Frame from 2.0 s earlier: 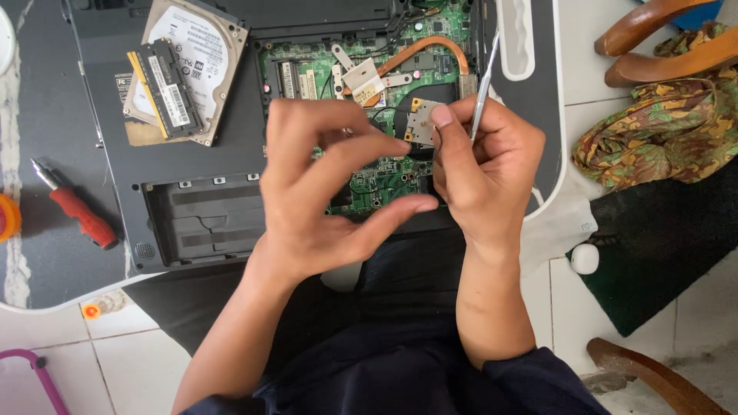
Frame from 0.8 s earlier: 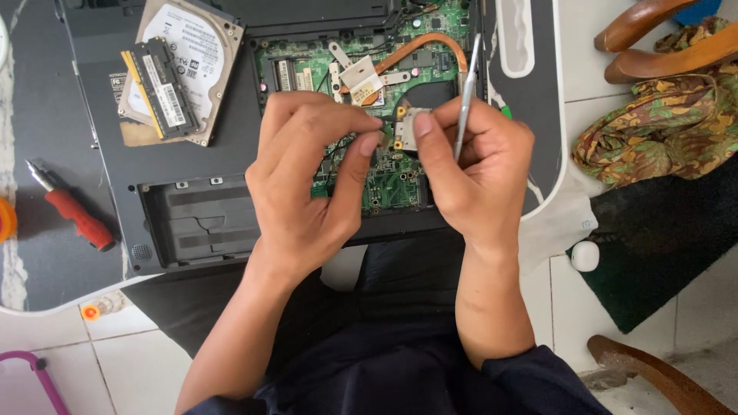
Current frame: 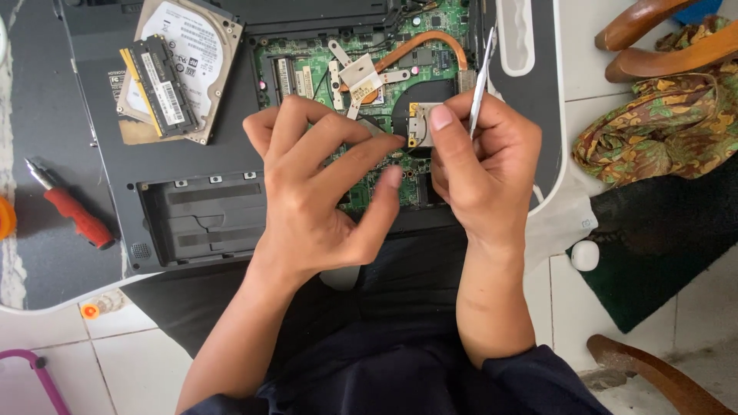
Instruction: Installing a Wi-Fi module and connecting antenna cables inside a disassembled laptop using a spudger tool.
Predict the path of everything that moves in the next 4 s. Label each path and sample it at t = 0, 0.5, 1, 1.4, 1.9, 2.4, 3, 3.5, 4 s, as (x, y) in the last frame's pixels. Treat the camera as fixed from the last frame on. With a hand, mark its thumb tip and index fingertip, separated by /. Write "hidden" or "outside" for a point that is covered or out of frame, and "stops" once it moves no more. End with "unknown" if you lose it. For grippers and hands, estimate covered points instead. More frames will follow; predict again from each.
small silver Wi-Fi card: (426, 124) (419, 122) (416, 126) (416, 127) (412, 133) stops
thin metal spudger: (479, 92) (472, 93) (461, 95) (460, 104) (452, 115) (446, 118) (449, 117) (442, 120) (440, 121)
thin black antenna cables: (394, 144) (381, 119) (391, 120) (390, 123) (382, 115) (381, 118) stops
left hand: (394, 174)/(404, 144) (385, 146)/(405, 124) (360, 164)/(395, 138) (405, 155)/(398, 130) (381, 150)/(401, 126) (373, 150)/(387, 136) (347, 148)/(376, 139) (353, 148)/(382, 139) (360, 157)/(383, 136)
right hand: (440, 118)/(437, 126) (432, 116)/(431, 126) (423, 116)/(422, 131) (423, 123)/(419, 133) (423, 129)/(415, 130) (421, 132)/(413, 137) (424, 131)/(415, 136) (419, 135)/(410, 144) (409, 149)/(406, 144)

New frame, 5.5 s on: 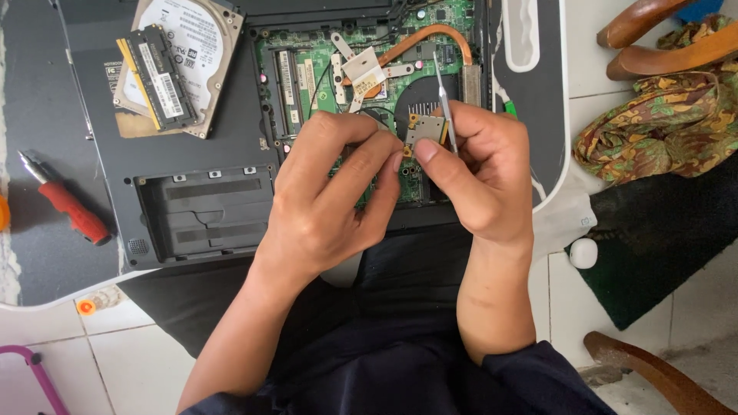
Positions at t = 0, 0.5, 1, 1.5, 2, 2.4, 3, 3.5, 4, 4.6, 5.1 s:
small silver Wi-Fi card: (426, 134) (421, 136) (417, 138) (415, 138) (414, 140) (421, 144) (409, 146) (410, 139) (404, 142) (402, 147) (405, 139)
thin metal spudger: (447, 122) (445, 124) (442, 127) (441, 128) (439, 132) (444, 134) (434, 138) (439, 131) (433, 134) (430, 147) (433, 138)
thin black antenna cables: (382, 113) (381, 113) (377, 117) (373, 116) (374, 119) (377, 121) (370, 126) (362, 119) (356, 122) (353, 124) (357, 118)
left hand: (393, 155)/(397, 140) (379, 154)/(395, 141) (372, 165)/(390, 147) (368, 161)/(385, 147) (367, 161)/(384, 147) (392, 162)/(395, 152) (378, 171)/(378, 153) (369, 154)/(378, 145) (377, 165)/(380, 150) (376, 172)/(378, 158) (376, 168)/(378, 148)
right hand: (427, 152)/(418, 149) (428, 149)/(416, 154) (418, 153)/(415, 161) (417, 150)/(413, 164) (413, 158)/(411, 164) (413, 164)/(413, 161) (402, 164)/(409, 173) (412, 152)/(422, 173) (409, 156)/(406, 165) (405, 163)/(421, 181) (408, 155)/(402, 166)

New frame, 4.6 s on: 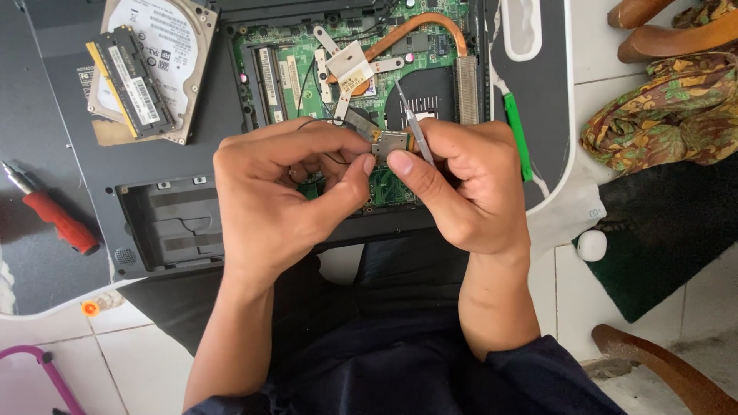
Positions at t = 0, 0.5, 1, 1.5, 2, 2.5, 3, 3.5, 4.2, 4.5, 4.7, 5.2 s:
small silver Wi-Fi card: (392, 144) (394, 135) (392, 127) (396, 127) (399, 124) (402, 121) (406, 120) (407, 139) (442, 115) (384, 115) (366, 128) (356, 107)
thin metal spudger: (422, 143) (424, 134) (446, 108) (453, 105) (456, 104) (461, 99) (463, 94) (539, 95) (582, 96) (556, 78) (577, 68) (539, 48)
thin black antenna cables: (338, 121) (341, 114) (334, 112) (324, 118) (318, 119) (337, 111) (346, 116) hidden hidden hidden (322, 137) (305, 131)
left hand: (365, 171)/(366, 156) (364, 167)/(366, 146) (365, 160)/(364, 133) (371, 155)/(368, 131) (364, 146)/(363, 131) (347, 142)/(355, 127) (373, 144)/(362, 115) (383, 156)/(412, 116) (399, 124)/(450, 83) (356, 138)/(388, 90) (346, 149)/(364, 102) (332, 135)/(346, 76)
right hand: (395, 161)/(413, 180) (398, 152)/(392, 164) (415, 125)/(412, 144) (421, 120)/(410, 134) (423, 121)/(414, 131) (429, 120)/(419, 129) (434, 115)/(421, 122) (517, 86)/(467, 70) (583, 77)/(532, 58) (556, 69)/outside (546, 65)/outside (513, 86)/(525, 37)

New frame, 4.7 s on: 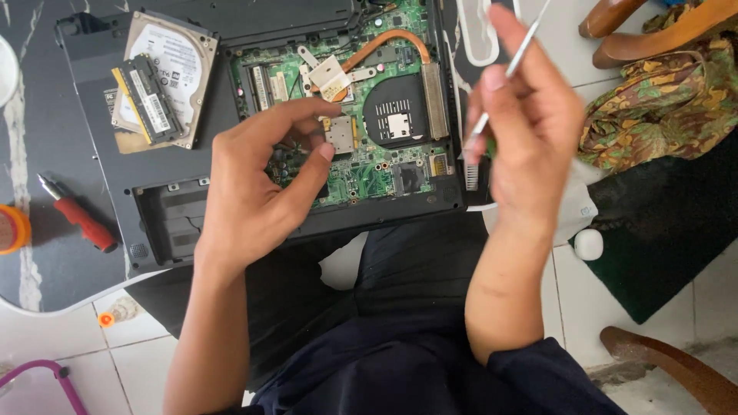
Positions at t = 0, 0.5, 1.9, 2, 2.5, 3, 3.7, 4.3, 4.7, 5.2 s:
small silver Wi-Fi card: (339, 135) (329, 118) (349, 146) (354, 144) (371, 149) (374, 140) (369, 124) (365, 111) (359, 111) (361, 120)
thin metal spudger: (507, 74) (481, 61) (289, 49) (293, 43) stops
thin black antenna cables: (302, 144) (288, 140) (308, 164) (308, 164) (316, 157) (324, 149) hidden hidden hidden (338, 133)
left hand: (323, 154)/(335, 113) (311, 144)/(318, 93) (329, 169)/(343, 128) (331, 165)/(348, 124) (347, 158)/(370, 130) (360, 151)/(363, 122) (372, 185)/(384, 165) (353, 172)/(371, 143) (373, 178)/(371, 155) (371, 177)/(369, 151)
right hand: (485, 74)/(499, 14) (467, 95)/(472, 54) (316, 15)/(288, 9) unknown

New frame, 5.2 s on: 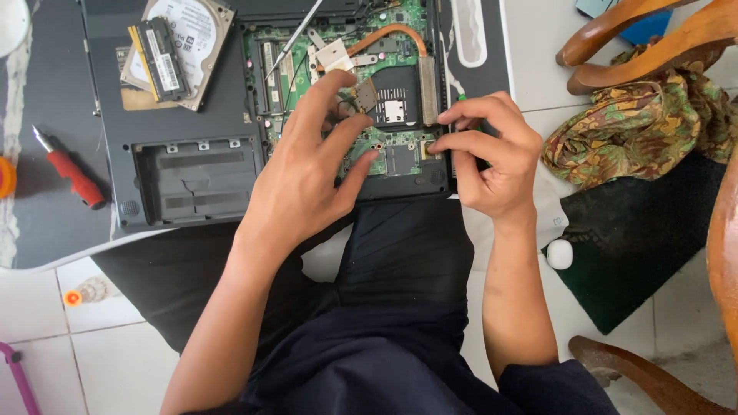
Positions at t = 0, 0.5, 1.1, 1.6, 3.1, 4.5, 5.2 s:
small silver Wi-Fi card: (363, 96) (369, 89) (370, 89) (372, 90) (379, 99) hidden (462, 116)
thin black antenna cables: (341, 106) (346, 99) (346, 101) (348, 102) hidden (330, 146) (401, 123)
left hand: (368, 151)/(369, 124) (364, 143)/(369, 113) (366, 137)/(371, 110) (366, 138)/(369, 107) (344, 152)/(373, 108) (281, 171)/(286, 153) (242, 154)/(235, 135)
right hand: (454, 150)/(434, 151) (445, 149)/(431, 152) (445, 157)/(427, 146) (447, 153)/(429, 140) (444, 146)/(430, 139) (358, 107)/(344, 80) (451, 109)/(447, 85)

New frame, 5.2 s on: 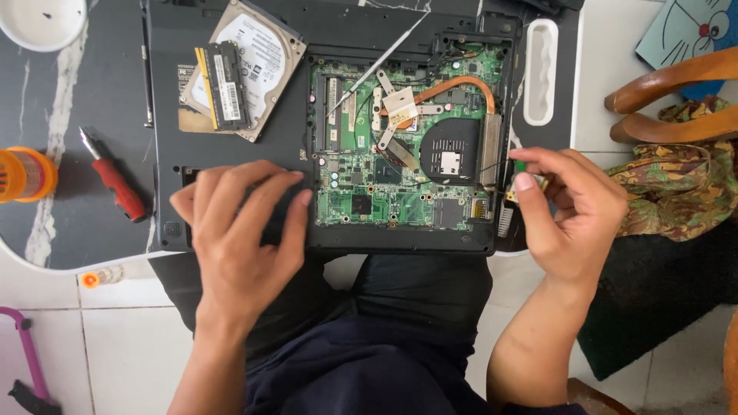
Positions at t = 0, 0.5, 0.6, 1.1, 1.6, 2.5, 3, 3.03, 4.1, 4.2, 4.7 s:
small silver Wi-Fi card: (525, 188) (524, 229) (525, 234) (531, 201) (532, 205) (492, 228) (482, 214) (483, 213) (464, 216) stops
thin black antenna cables: (459, 180) (456, 200) (458, 201) (460, 209) (469, 207) (489, 163) (490, 161) (490, 162) (493, 157) (492, 157) (475, 157)
left hand: (301, 193)/(300, 177) (418, 232)/(419, 183) (423, 229)/(423, 183) (410, 216)/(418, 202) (430, 212)/(439, 199) (436, 166)/(452, 156) (446, 243)/(478, 163) (449, 241)/(476, 162) (459, 235)/(475, 159) (451, 240)/(469, 156) (377, 240)/(369, 190)
right hand: (515, 179)/(515, 154) (522, 222)/(508, 190) (524, 226)/(509, 195) (533, 202)/(534, 177) (526, 213)/(539, 181) (482, 242)/(489, 207) (462, 241)/(492, 206) (461, 241)/(491, 207) (502, 212)/(485, 187) (495, 212)/(488, 195) (485, 221)/(478, 197)

